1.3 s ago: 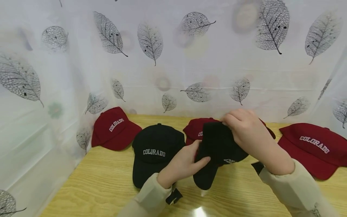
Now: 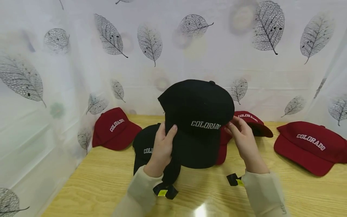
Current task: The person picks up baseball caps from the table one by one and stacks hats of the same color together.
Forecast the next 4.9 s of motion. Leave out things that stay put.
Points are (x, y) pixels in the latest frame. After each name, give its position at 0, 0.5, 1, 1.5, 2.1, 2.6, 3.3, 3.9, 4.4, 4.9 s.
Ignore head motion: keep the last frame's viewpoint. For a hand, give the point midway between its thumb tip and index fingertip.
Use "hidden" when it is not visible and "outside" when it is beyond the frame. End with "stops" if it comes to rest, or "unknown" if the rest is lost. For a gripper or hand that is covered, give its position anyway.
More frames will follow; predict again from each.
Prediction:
black Colorado baseball cap: (197, 122) (198, 122) (183, 130) (162, 144) (158, 149) (158, 154) stops
left hand: (175, 123) (173, 123) (157, 129) (140, 144) (136, 150) (137, 153) (138, 158) (138, 160) (139, 161) (146, 146)
right hand: (228, 118) (223, 121) (213, 127) (189, 139) (180, 147) (179, 153) (174, 162) (175, 165) (176, 165) (188, 141)

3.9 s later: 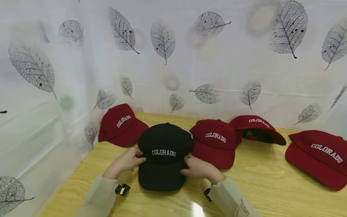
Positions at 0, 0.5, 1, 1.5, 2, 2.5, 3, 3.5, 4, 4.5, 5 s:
left hand: (144, 158) (145, 160) (154, 145) (159, 146) (159, 147) unknown
right hand: (182, 167) (183, 167) (196, 142) (192, 144) (190, 145) (177, 150) (177, 151) (187, 147) (206, 149) (209, 157) (211, 163)

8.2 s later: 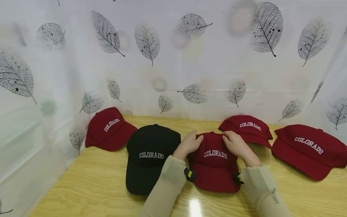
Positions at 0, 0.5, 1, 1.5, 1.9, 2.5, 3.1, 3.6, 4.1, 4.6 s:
red Colorado baseball cap: (214, 161) (217, 169) (219, 170) (220, 169) (217, 167) (215, 166) (215, 166) (212, 166) (213, 167) (214, 163)
left hand: (200, 135) (199, 143) (201, 136) (207, 130) (205, 127) (207, 131) (204, 132) (197, 131) (198, 135) (201, 136)
right hand: (222, 136) (223, 140) (224, 138) (231, 134) (236, 137) (233, 134) (238, 135) (237, 135) (236, 136) (233, 135)

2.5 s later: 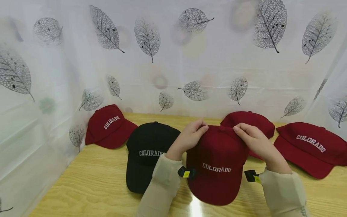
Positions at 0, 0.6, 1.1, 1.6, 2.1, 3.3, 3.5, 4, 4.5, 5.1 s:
red Colorado baseball cap: (216, 165) (216, 164) (213, 164) (213, 166) (214, 162) (219, 160) (219, 160) (217, 158) (218, 154) (218, 154)
left hand: (208, 129) (205, 130) (198, 129) (199, 133) (202, 134) (213, 164) (211, 174) (210, 180) (210, 184) (209, 183)
right hand: (235, 132) (240, 133) (238, 134) (238, 135) (234, 134) (233, 155) (233, 165) (230, 169) (253, 155) (257, 153)

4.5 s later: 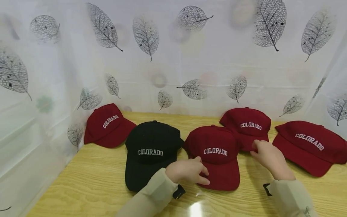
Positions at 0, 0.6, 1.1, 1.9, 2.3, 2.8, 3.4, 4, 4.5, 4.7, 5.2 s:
red Colorado baseball cap: (248, 129) (248, 129) (248, 129) (247, 127) (250, 128) (253, 125) (257, 116) (232, 120) (214, 126) (210, 133) (209, 140)
left hand: (209, 182) (208, 182) (208, 181) (208, 181) (208, 181) (208, 182) (207, 177) (203, 158) (201, 159) (200, 159) (201, 163)
right hand: (252, 154) (256, 152) (254, 150) (250, 145) (257, 143) (266, 131) (284, 123) (271, 122) (242, 132) (232, 140) (227, 156)

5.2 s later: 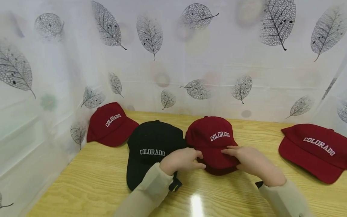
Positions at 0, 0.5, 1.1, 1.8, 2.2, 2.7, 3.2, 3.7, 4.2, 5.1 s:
red Colorado baseball cap: (213, 142) (216, 147) (222, 156) (223, 157) (222, 157) (221, 157) (225, 161) (224, 160) (226, 162) (227, 162)
left hand: (204, 165) (203, 165) (203, 160) (200, 155) (200, 155) (201, 157) (204, 161) (203, 165) (204, 169) (212, 170)
right hand: (231, 159) (227, 168) (228, 176) (244, 152) (242, 151) (239, 152) (243, 160) (244, 161) (247, 155) (228, 153)

